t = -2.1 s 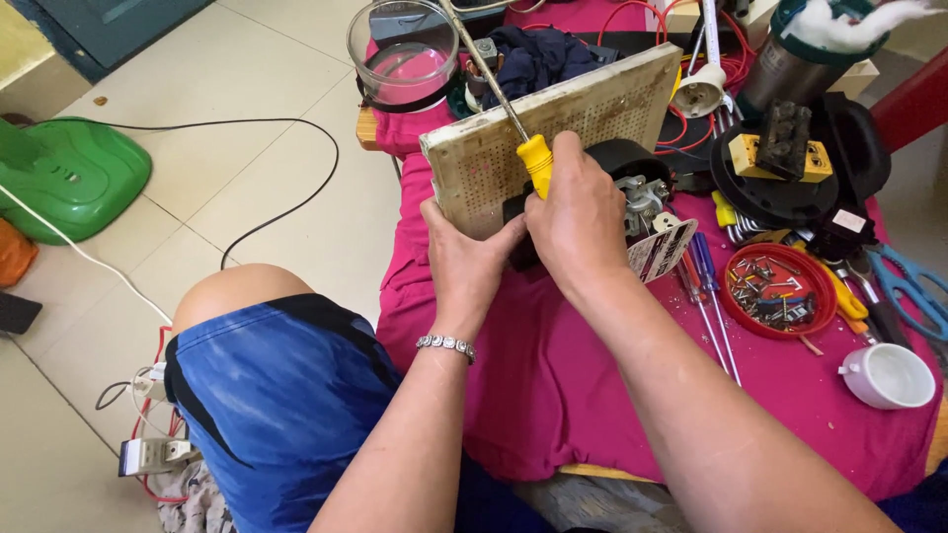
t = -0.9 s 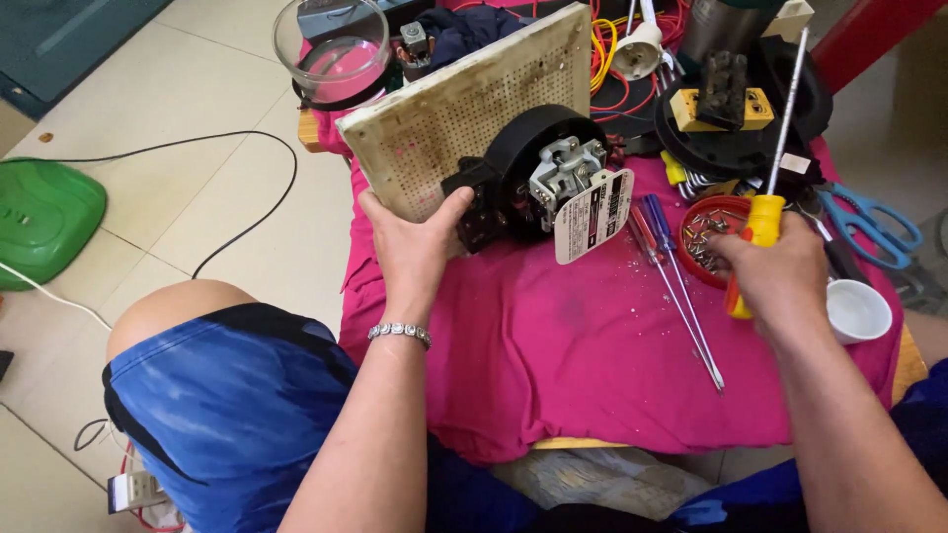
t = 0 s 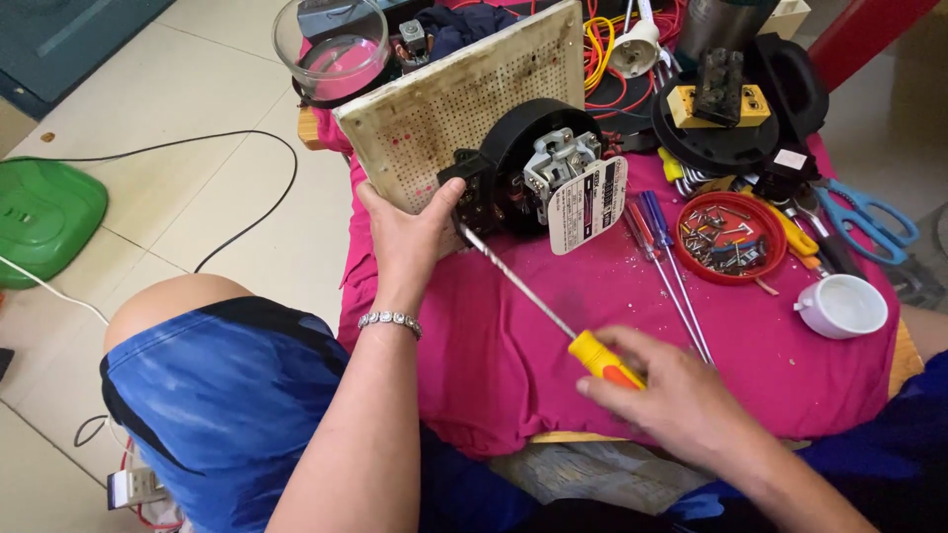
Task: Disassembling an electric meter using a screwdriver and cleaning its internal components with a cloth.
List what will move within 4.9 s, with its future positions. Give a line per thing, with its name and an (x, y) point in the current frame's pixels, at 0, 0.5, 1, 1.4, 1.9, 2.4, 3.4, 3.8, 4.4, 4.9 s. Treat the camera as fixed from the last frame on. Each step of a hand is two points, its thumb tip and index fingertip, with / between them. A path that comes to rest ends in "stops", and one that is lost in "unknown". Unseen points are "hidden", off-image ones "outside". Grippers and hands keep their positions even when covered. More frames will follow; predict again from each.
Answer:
yellow-handled screwdriver: (570, 335) (581, 345) (577, 349) (557, 329) (555, 318) (555, 316) (553, 323) (551, 314) (550, 327) (559, 315)
perforated white mounting board: (462, 118) (464, 125) (460, 118) (448, 126) (442, 125) (446, 122) (454, 117) stops
black electric meter: (536, 170) (537, 177) (533, 172) (523, 164) (513, 155) (515, 155) (528, 165) stops
left hand: (457, 188)/(392, 183) (457, 190)/(393, 184) (451, 183)/(384, 175) (447, 158)/(377, 162) (440, 149)/(373, 161) (440, 149)/(375, 160) (454, 177)/(373, 162) (457, 181)/(378, 163) (458, 183)/(378, 167) (459, 184)/(380, 172)
right hand: (588, 386)/(590, 346) (587, 385)/(591, 363) (583, 387)/(584, 370) (562, 362)/(566, 348) (556, 344)/(563, 339) (558, 341)/(563, 339) (557, 348)/(553, 351) (573, 314)/(533, 333) (559, 351)/(551, 330) (585, 340)/(549, 331)

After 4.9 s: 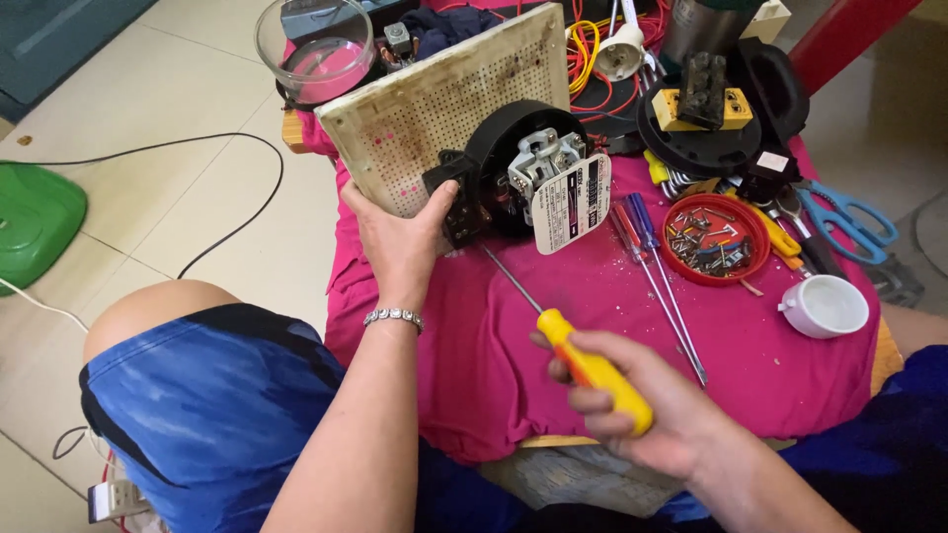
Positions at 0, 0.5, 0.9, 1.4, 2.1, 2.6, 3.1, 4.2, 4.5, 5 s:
right hand: (577, 347)/(541, 337) (585, 339)/(542, 347) (577, 352)/(546, 341) (575, 357)/(558, 334) (575, 356)/(559, 353) (568, 364)/(559, 350) (567, 373)/(578, 338) (569, 360)/(566, 349) (564, 372)/(573, 347) (572, 372)/(583, 334)

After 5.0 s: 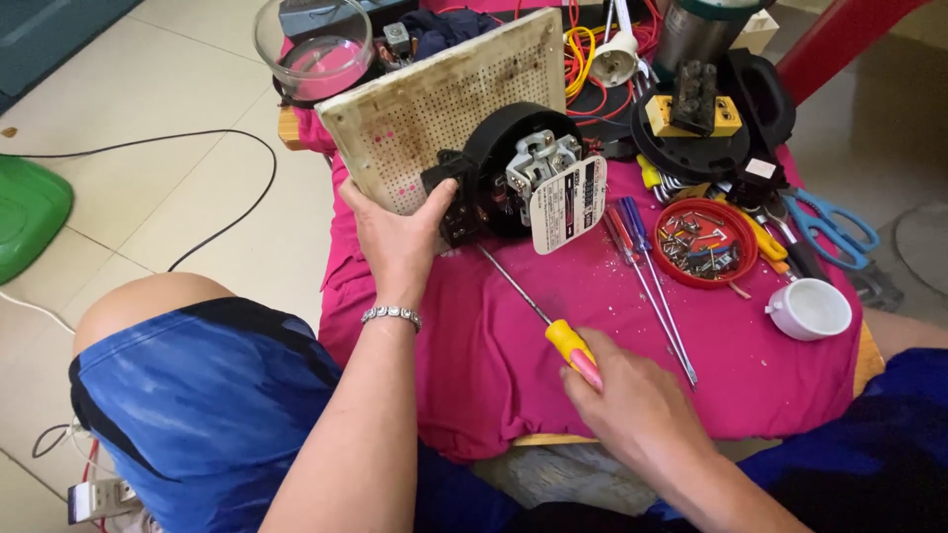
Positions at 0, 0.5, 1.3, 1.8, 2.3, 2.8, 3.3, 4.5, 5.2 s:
yellow-handled screwdriver: (557, 330) (552, 336) (543, 340) (546, 340) (546, 345) (569, 328) (557, 335) (572, 300) (572, 300)
right hand: (568, 373)/(578, 336) (562, 381)/(566, 350) (574, 353)/(546, 361) (572, 356)/(552, 363) (576, 357)/(548, 361) (592, 374)/(591, 312) (586, 347)/(568, 351) (486, 242)/(486, 250) (485, 244)/(475, 254)

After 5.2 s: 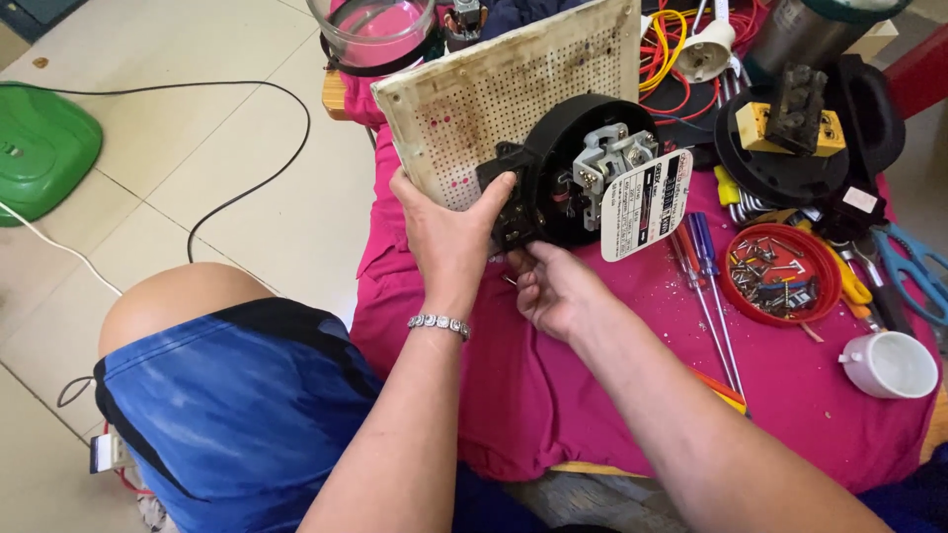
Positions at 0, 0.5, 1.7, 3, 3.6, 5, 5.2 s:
perforated white mounting board: (510, 110) (509, 112) (513, 111) (519, 121) (504, 142) (552, 276) (571, 294)
black electric meter: (588, 175) (589, 175) (598, 185) (590, 192) (638, 235) (816, 283) (818, 285)
left hand: (512, 177)/(414, 162) (512, 178)/(415, 162) (516, 192)/(417, 167) (515, 198)/(422, 171) (421, 176)/(416, 171) (498, 317)/(508, 322) (536, 345)/(534, 352)
right hand: (533, 245)/(520, 254) (512, 257)/(511, 261) (736, 171)/(681, 216) (630, 132)/(624, 176) (709, 204)/(679, 218) (874, 320)/(799, 285) (878, 315)/(803, 280)

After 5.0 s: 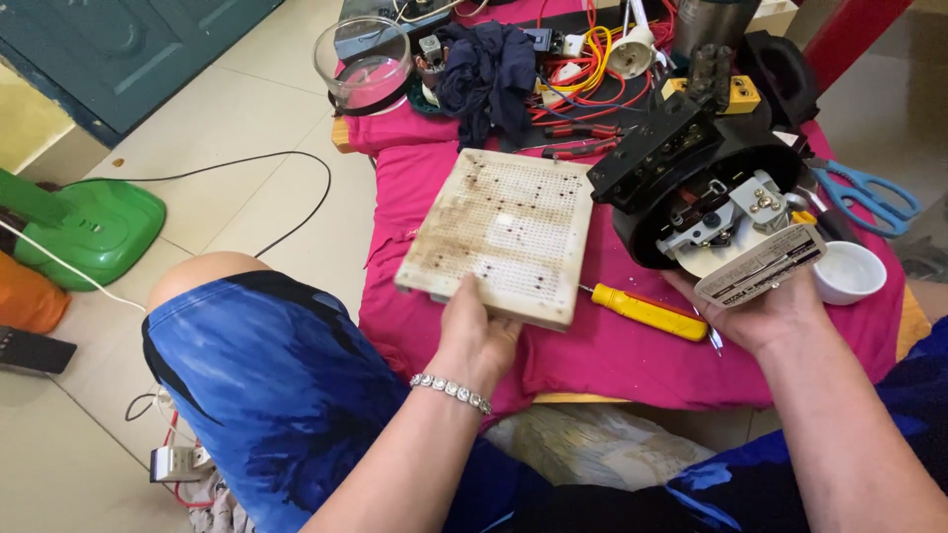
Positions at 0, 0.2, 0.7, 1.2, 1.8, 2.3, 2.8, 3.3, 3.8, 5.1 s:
yellow-handled screwdriver: (610, 298) (610, 298) (610, 298) (610, 298) (610, 298) (610, 298) (610, 298) (610, 298) (610, 298) (632, 285)
perforated white mounting board: (501, 234) (512, 241) (485, 256) (485, 256) (504, 238) (508, 231) (542, 222) (569, 229) (555, 253) (507, 207)
black electric meter: (708, 200) (708, 201) (609, 223) (517, 181) (400, 152) (392, 143) (392, 138) (407, 131) (405, 189) (405, 189)
left hand: (461, 273)/(478, 286) (489, 285)/(500, 303) (581, 222)/(537, 148) (480, 195)/(496, 196) (353, 204)/(390, 203) (348, 183)/(371, 203) (359, 198)/(387, 200) (397, 188)/(436, 236) (468, 191)/(472, 246) (444, 170)/(448, 182)
right hand: (767, 223)/(714, 213) (767, 218)/(714, 207) (699, 199)/(660, 209) (632, 155)/(601, 184) (577, 223)/(605, 224) (571, 220)/(592, 216) (628, 206)/(617, 203) (655, 209)/(648, 202) (642, 231)/(635, 221) (667, 317)/(684, 303)

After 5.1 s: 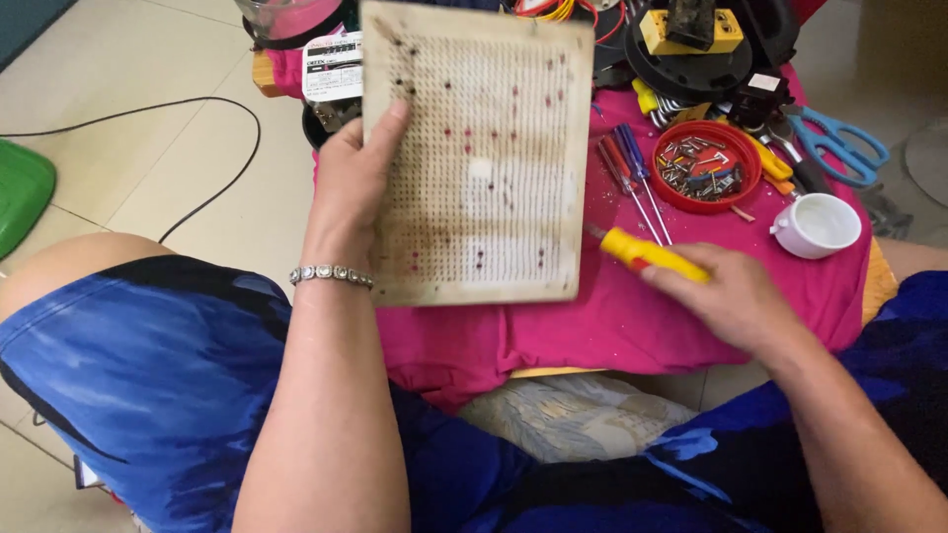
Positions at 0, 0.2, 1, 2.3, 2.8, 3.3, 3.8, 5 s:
yellow-handled screwdriver: (613, 243) (662, 194) (626, 121) (601, 210) (582, 251) (590, 264) (579, 279) (581, 268)
perforated white mounting board: (477, 157) (466, 132) (506, 117) (498, 84) (519, 81) (539, 76) (535, 74) (526, 72)
left hand: (402, 113)/(408, 130) (384, 101)/(392, 101) (504, 171)/(480, 174) (440, 144)/(414, 115) (453, 146)/(429, 98) (452, 154)/(437, 101) (455, 154)/(432, 104) (452, 152)/(428, 104)
right hand: (652, 276)/(667, 260) (699, 234)/(689, 257) (624, 166)/(605, 171) (621, 276)/(631, 243) (623, 312)/(623, 252) (666, 293)/(614, 302) (639, 309)/(599, 333) (605, 333)/(605, 265)

